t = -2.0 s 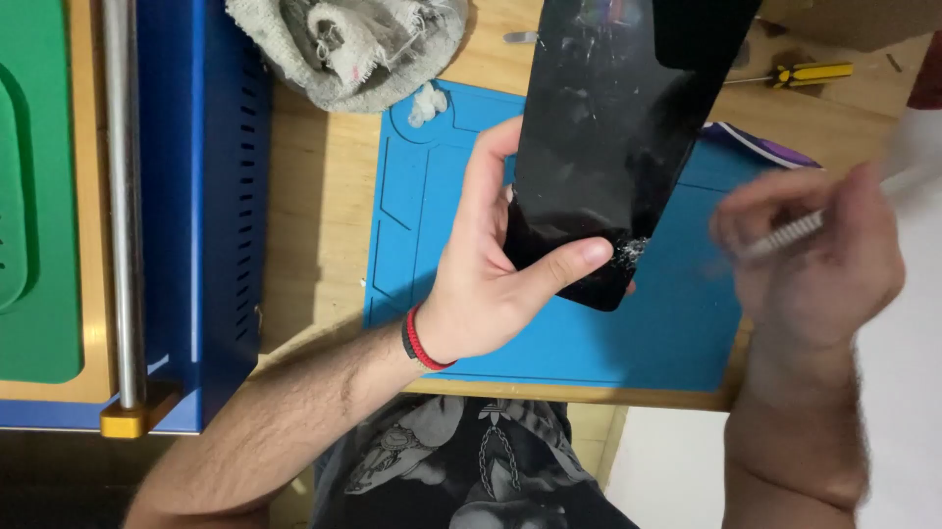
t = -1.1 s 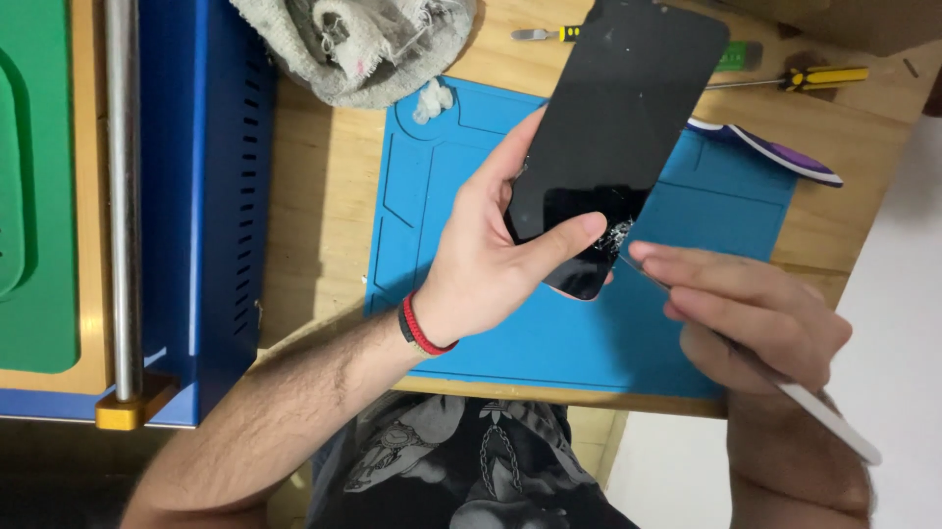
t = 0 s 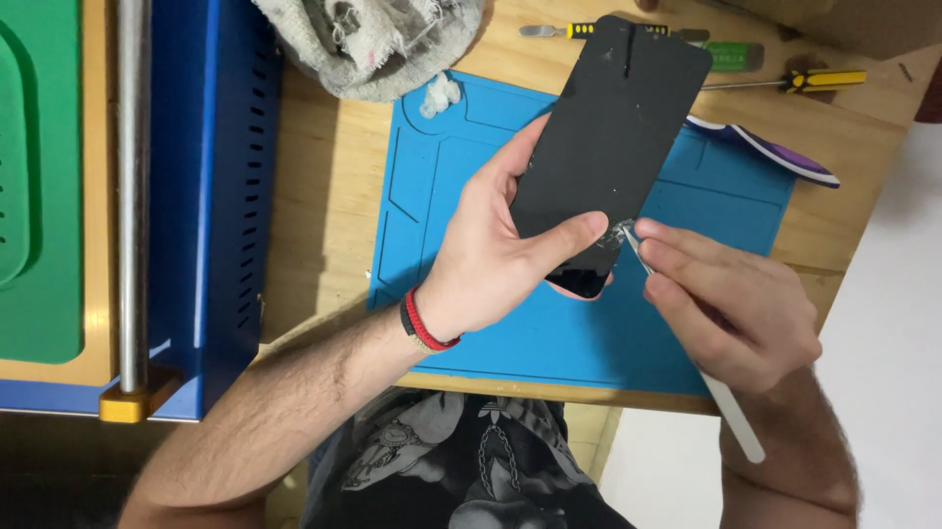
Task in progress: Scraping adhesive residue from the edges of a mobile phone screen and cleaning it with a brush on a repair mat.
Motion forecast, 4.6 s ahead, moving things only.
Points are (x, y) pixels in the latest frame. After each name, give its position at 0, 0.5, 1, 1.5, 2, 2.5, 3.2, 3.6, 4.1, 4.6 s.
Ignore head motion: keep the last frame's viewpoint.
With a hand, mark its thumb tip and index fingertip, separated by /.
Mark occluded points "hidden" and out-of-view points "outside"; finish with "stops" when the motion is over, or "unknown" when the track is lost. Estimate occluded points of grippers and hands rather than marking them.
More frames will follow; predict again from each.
cracked black phone screen: (609, 153) (616, 146) (632, 135) (640, 140) (641, 147) (635, 164) (631, 152) stops
metal scalpel: (692, 341) (767, 309) (774, 225) (773, 224) (766, 215) (728, 200) (755, 200) (754, 209) (752, 205) (765, 213)
left hand: (603, 211)/(593, 115) (604, 214)/(569, 105) (613, 218)/(570, 101) (613, 220)/(576, 97) (616, 226)/(580, 105) (611, 228)/(602, 113) (610, 218)/(589, 96) (612, 226)/(594, 105) (612, 226)/(586, 103) (612, 223)/(583, 104)
right hand: (651, 275)/(660, 252) (716, 257)/(715, 263) (697, 213)/(703, 225) (676, 222)/(699, 228) (678, 223)/(696, 225) (645, 251)/(659, 241) (670, 216)/(684, 212) (657, 236)/(687, 224) (680, 225)/(691, 220) (672, 231)/(693, 222)

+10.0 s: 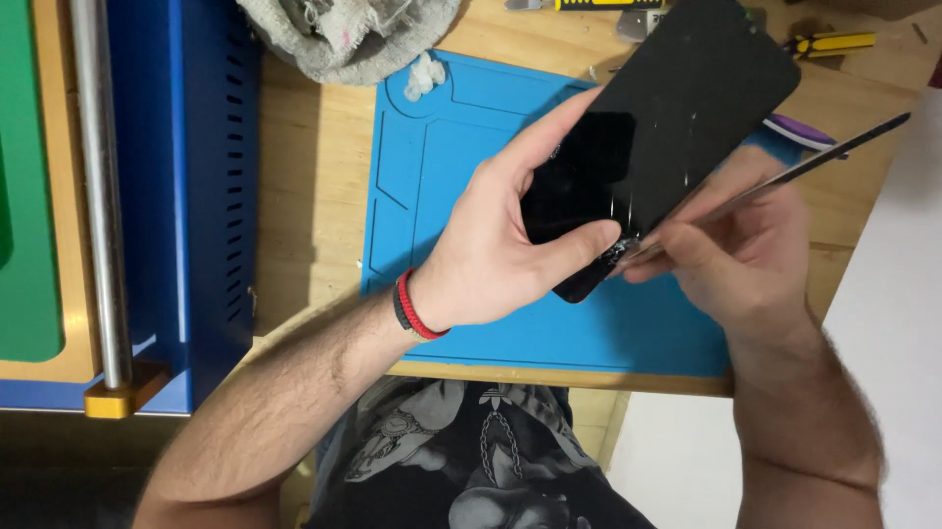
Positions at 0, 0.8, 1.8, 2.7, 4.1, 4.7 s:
cracked black phone screen: (658, 147) (558, 74) (562, 70) (584, 81) (638, 116) (647, 122)
metal scalpel: (771, 182) (652, 236) (777, 146) (742, 183) (782, 261) (778, 258)
left hand: (615, 220)/(605, 89) (565, 156)/(492, 38) (561, 162)/(499, 62) (581, 177)/(521, 65) (606, 207)/(569, 87) (612, 212)/(579, 85)
right hand: (661, 231)/(672, 225) (607, 174)/(634, 202) (676, 128)/(706, 144) (687, 123)/(711, 145) (672, 237)/(703, 233) (664, 245)/(697, 238)

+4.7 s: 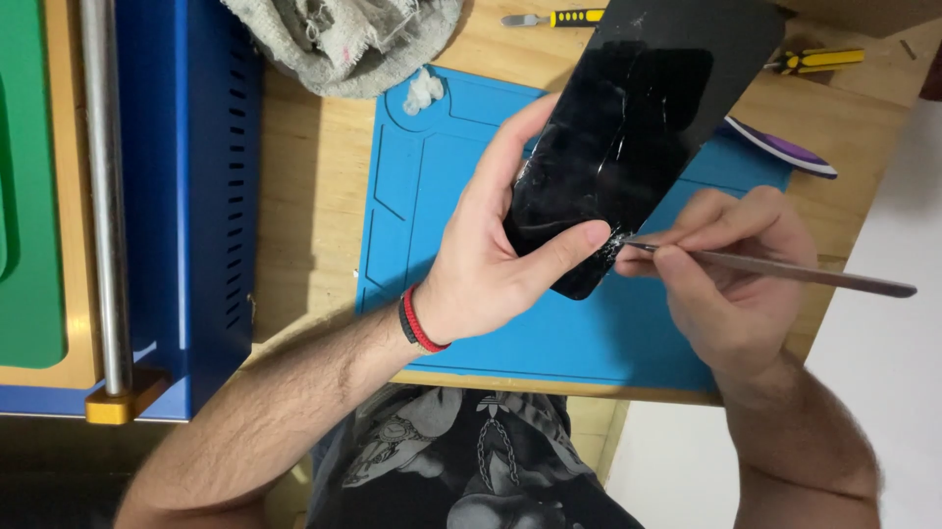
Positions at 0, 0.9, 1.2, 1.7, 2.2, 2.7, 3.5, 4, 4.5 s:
cracked black phone screen: (640, 135) (640, 142) (637, 136) (639, 140) (639, 136) (567, 113) (550, 121) (561, 107) (561, 142)
metal scalpel: (770, 267) (762, 264) (765, 264) (761, 266) (764, 250) (647, 308) (622, 294) (721, 251) (768, 236)
left hand: (607, 222)/(575, 99) (602, 223)/(572, 96) (603, 216)/(576, 91) (603, 221)/(573, 93) (604, 221)/(576, 102) (568, 184)/(524, 102) (563, 184)/(517, 101) (572, 190)/(516, 107) (602, 216)/(549, 121)
right hand: (659, 254)/(691, 247) (657, 257)/(683, 252) (658, 250)/(685, 246) (648, 255)/(675, 251) (661, 252)/(683, 245) (605, 244)/(607, 246) (599, 238)/(605, 231) (671, 244)/(686, 228) (670, 212)/(692, 214)

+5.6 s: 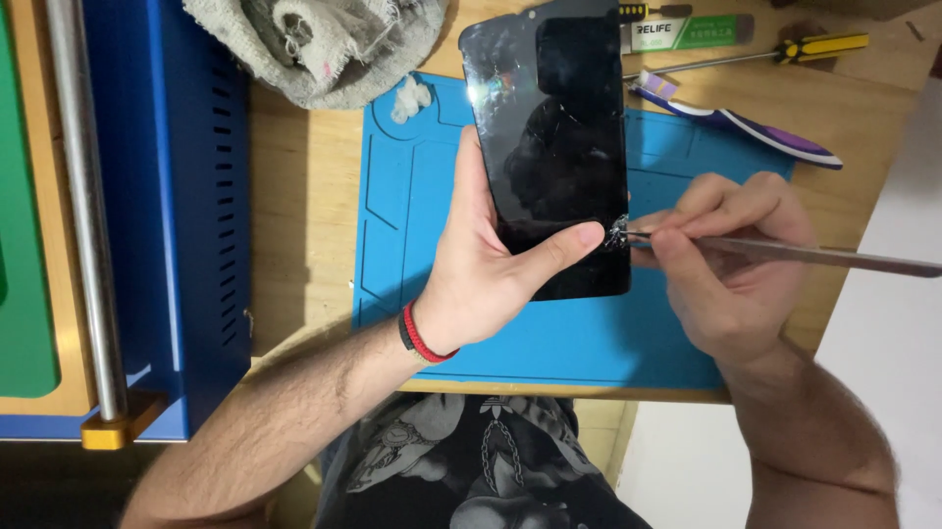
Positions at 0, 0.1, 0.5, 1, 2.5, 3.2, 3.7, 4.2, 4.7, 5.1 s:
cracked black phone screen: (549, 150) (549, 151) (556, 152) (585, 147) (567, 144) (531, 140) (533, 146) (526, 149) (529, 153) (528, 160)
metal scalpel: (783, 251) (778, 247) (778, 243) (751, 209) (758, 205) (672, 314) (685, 316) (675, 274) (687, 317) (656, 315)
left hand: (595, 223)/(530, 102) (597, 222)/(530, 101) (598, 222)/(544, 122) (600, 226)/(568, 131) (588, 209)/(555, 118) (577, 205)/(521, 138) (578, 203)/(522, 125) (570, 207)/(512, 119) (568, 207)/(520, 126) (568, 207)/(523, 132)
right hand: (660, 235)/(698, 235) (668, 227)/(698, 227) (661, 233)/(690, 230) (645, 232)/(670, 229) (663, 223)/(678, 216) (609, 239)/(626, 254) (612, 238)/(631, 257) (635, 200)/(633, 214) (636, 254)/(629, 260) (630, 251)/(616, 250)

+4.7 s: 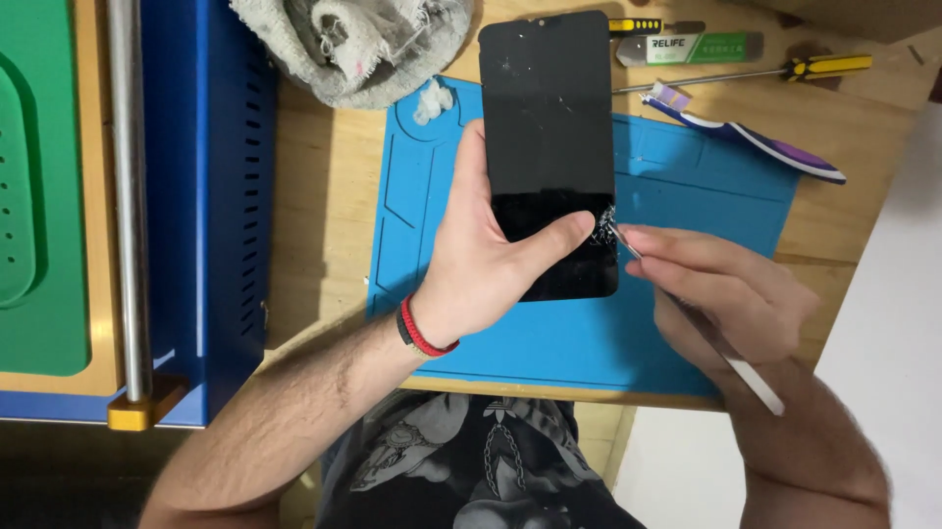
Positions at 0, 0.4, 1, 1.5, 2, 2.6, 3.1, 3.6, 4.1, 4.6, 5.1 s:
cracked black phone screen: (549, 156) (548, 162) (549, 163) (551, 164) (546, 161) (547, 159) (548, 161) (550, 161) (560, 163) (566, 174) (589, 197)
metal scalpel: (698, 319) (667, 316) (690, 323) (664, 301) (687, 319) (667, 319) (678, 322) (696, 320) (701, 313) (696, 331) (764, 328)
left hand: (585, 208)/(541, 130) (585, 208)/(543, 136) (585, 210)/(541, 130) (587, 212)/(543, 133) (584, 208)/(535, 128) (584, 210)/(542, 134) (585, 214)/(539, 136) (589, 214)/(541, 132) (594, 221)/(551, 132) (595, 228)/(558, 151) (602, 243)/(586, 167)
right hand: (648, 257)/(642, 263) (643, 254)/(629, 253) (644, 256)/(641, 262) (629, 245)/(630, 225) (633, 241)/(636, 256) (623, 246)/(629, 252) (637, 254)/(632, 257) (646, 242)/(654, 245) (656, 238)/(659, 242) (653, 270)/(651, 263) (736, 275)/(756, 273)

